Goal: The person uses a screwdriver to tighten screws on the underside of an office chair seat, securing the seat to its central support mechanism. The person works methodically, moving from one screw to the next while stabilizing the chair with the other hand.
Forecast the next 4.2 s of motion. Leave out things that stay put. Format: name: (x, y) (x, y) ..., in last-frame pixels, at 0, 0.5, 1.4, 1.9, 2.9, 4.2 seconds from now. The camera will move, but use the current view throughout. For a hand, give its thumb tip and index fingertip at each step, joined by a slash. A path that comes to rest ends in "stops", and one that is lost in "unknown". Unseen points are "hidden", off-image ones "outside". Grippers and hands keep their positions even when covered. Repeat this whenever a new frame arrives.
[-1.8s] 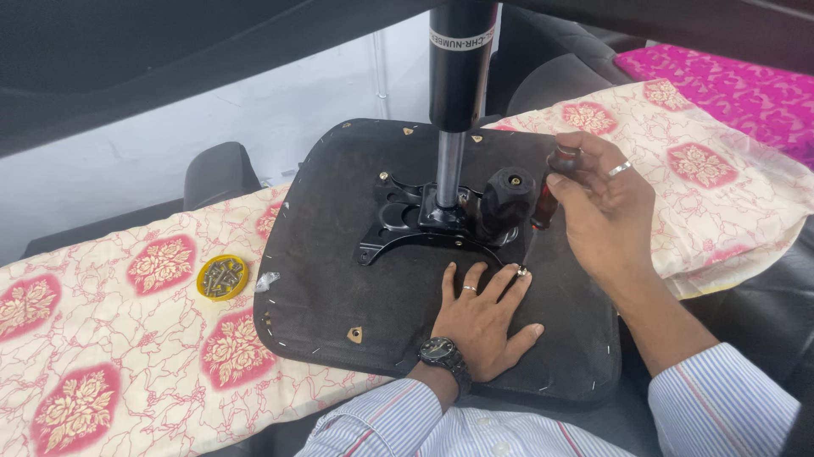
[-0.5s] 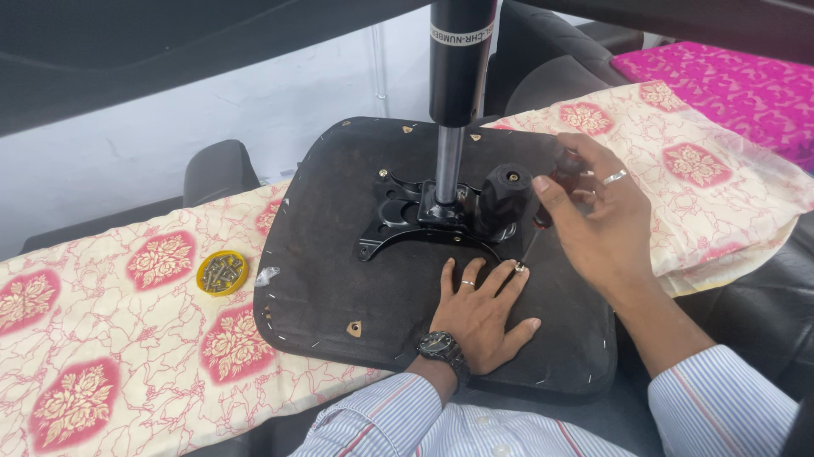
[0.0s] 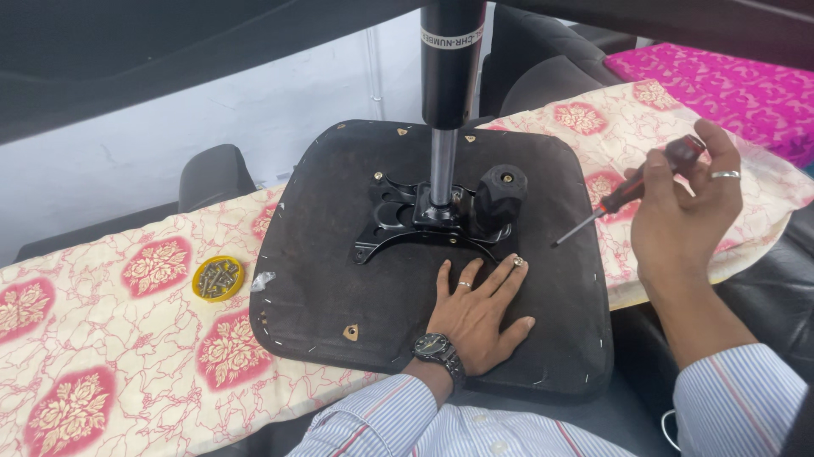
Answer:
red and black screwdriver: (623, 194) (578, 261) (445, 301) (447, 299) (453, 296) (319, 291)
black office chair: (440, 220) (440, 220) (440, 220) (440, 220) (441, 221) (417, 229)
small silver screw: (519, 261) (449, 259) (312, 276) hidden hidden hidden
left hand: (527, 324)/(519, 265) (450, 263)/(446, 253) (322, 286)/(315, 277) (225, 302)/(213, 296) (281, 299)/(255, 280) (331, 296)/(337, 304)
right hand: (656, 159)/(697, 123) (594, 211)/(603, 190) (425, 317)/(428, 287) (427, 315)/(431, 285) (431, 312)/(439, 283) (409, 246)/(412, 242)

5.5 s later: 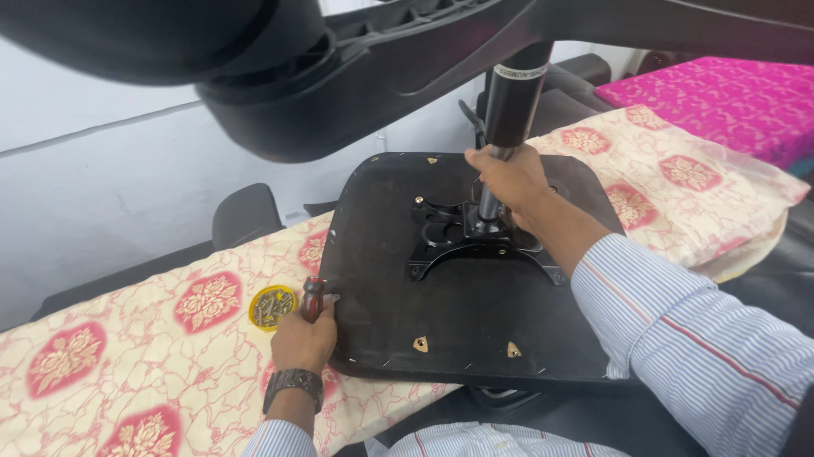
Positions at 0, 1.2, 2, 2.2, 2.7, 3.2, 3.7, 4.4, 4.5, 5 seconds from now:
red and black screwdriver: (310, 308) (511, 240) (542, 219) (524, 209) (480, 187) (449, 189) (411, 198) (371, 223) (366, 224) (319, 246)
left hand: (329, 298)/(318, 313) (516, 261)/(511, 265) (551, 233)/(537, 255) (550, 230)/(530, 248) (517, 200)/(512, 212) (487, 196)/(477, 216) (450, 206)/(446, 213) (411, 229)/(401, 253) (402, 231)/(392, 254) (353, 251)/(355, 270)
right hand: (467, 153)/(476, 161) (507, 239)/(508, 235) (604, 179)/(582, 191) (628, 174)/(613, 195) (615, 173)/(617, 196) (660, 149)/(642, 196) (587, 159)/(585, 187) (549, 164)/(535, 181) (542, 164)/(538, 173) (471, 154)/(496, 141)

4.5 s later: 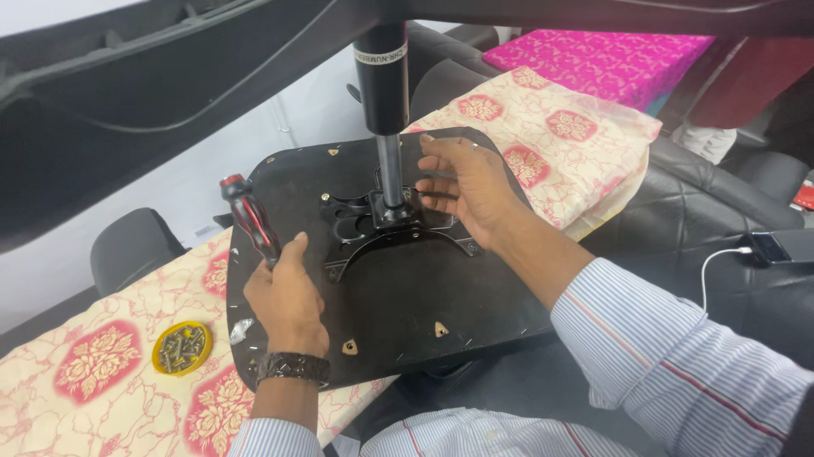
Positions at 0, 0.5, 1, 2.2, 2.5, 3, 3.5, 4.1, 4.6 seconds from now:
red and black screwdriver: (259, 236) (211, 271) (150, 348) (197, 409) (209, 393) (217, 387) (273, 390) (266, 313) (290, 228)
black office chair: (394, 217) (389, 217) (404, 219) (379, 202) (384, 210) (396, 215) (390, 219) (390, 221) (408, 214)
left hand: (303, 235)/(298, 262) (255, 268)/(261, 288) (197, 341)/(207, 350) (247, 389)/(252, 405) (259, 382)/(264, 400) (269, 378)/(274, 389) (332, 397)/(330, 401) (288, 326)/(290, 353) (273, 247)/(291, 256)
right hand: (429, 141)/(430, 150) (356, 142)/(383, 122) (353, 120)/(390, 118) (321, 74)/(361, 72) (321, 97)/(362, 85) (353, 93)/(390, 89) (355, 72)/(400, 73) (380, 101)/(403, 110) (404, 152)/(447, 152)

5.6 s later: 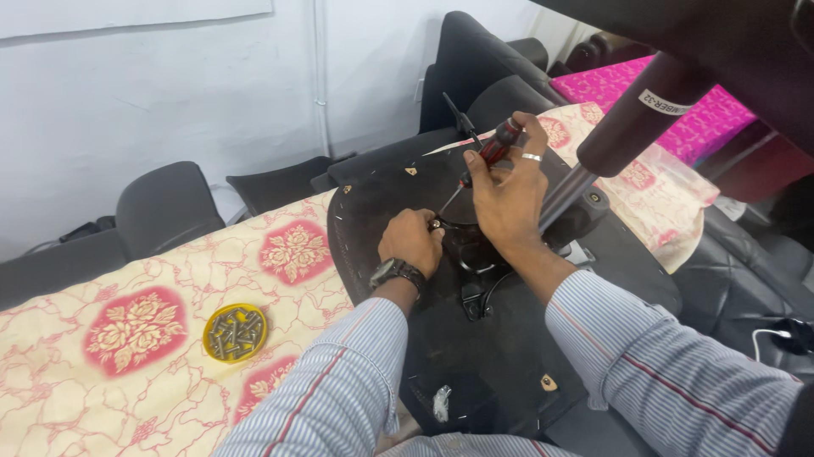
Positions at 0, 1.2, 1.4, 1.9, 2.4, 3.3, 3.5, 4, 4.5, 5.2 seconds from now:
red and black screwdriver: (481, 163) (482, 170) (477, 168) (471, 165) (460, 164) (453, 173) (458, 168) (460, 167) (465, 165) (480, 161)
right hand: (471, 156)/(519, 115) (474, 159)/(521, 121) (470, 157)/(514, 117) (463, 157)/(507, 117) (448, 155)/(483, 113) (457, 149)/(473, 116) (465, 142)/(478, 106) (473, 142)/(486, 110) (476, 136)/(489, 105) (497, 135)/(513, 104)

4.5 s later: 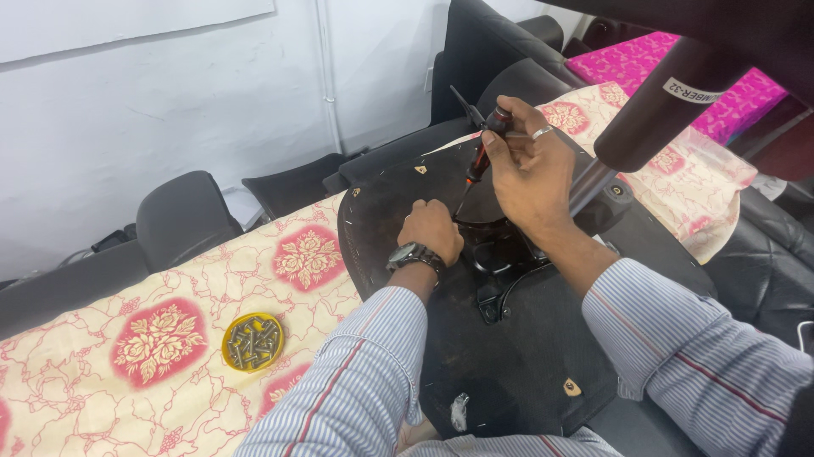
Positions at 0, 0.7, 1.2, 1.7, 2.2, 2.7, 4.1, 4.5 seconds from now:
left hand: (455, 232)/(438, 219) (460, 219)/(456, 217) (459, 224)/(449, 219) (447, 227)/(446, 225) (445, 226)/(437, 222) (445, 225)/(437, 221) (433, 229)/(440, 223) (434, 229)/(435, 211)
right hand: (489, 135)/(502, 100) (511, 131)/(528, 98) (509, 134)/(525, 101) (506, 138)/(521, 105) (479, 148)/(495, 108) (472, 162)/(493, 117) (481, 154)/(490, 109) (476, 155)/(488, 110)

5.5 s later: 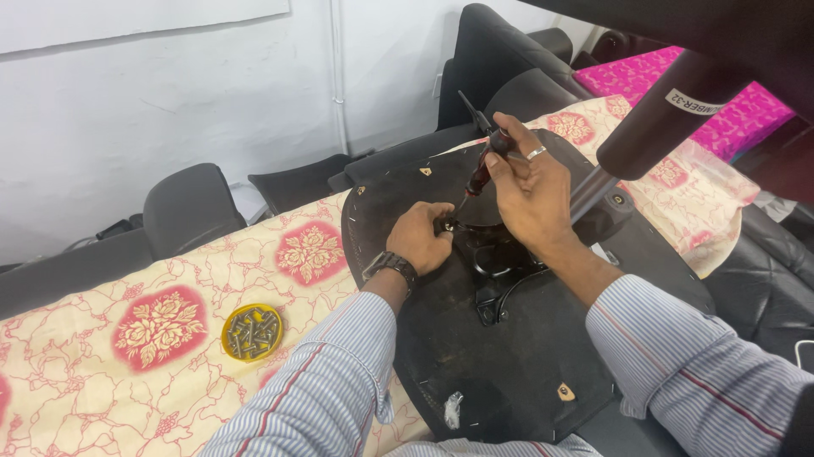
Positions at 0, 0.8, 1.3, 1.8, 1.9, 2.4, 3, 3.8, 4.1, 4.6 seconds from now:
left hand: (446, 234)/(450, 208) (464, 217)/(467, 212) (460, 222)/(456, 217) (456, 221)/(452, 218) (456, 221)/(451, 220) (456, 221)/(450, 219) (455, 222)/(449, 219) (442, 224)/(443, 212) (453, 230)/(449, 210) (475, 201)/(463, 181)
right hand: (489, 156)/(494, 117) (503, 154)/(514, 120) (485, 141)/(500, 130) (484, 145)/(492, 127) (479, 153)/(496, 146) (484, 165)/(495, 149) (493, 171)/(505, 161) (490, 182)/(497, 167) (475, 171)/(487, 166) (465, 143)/(457, 141)

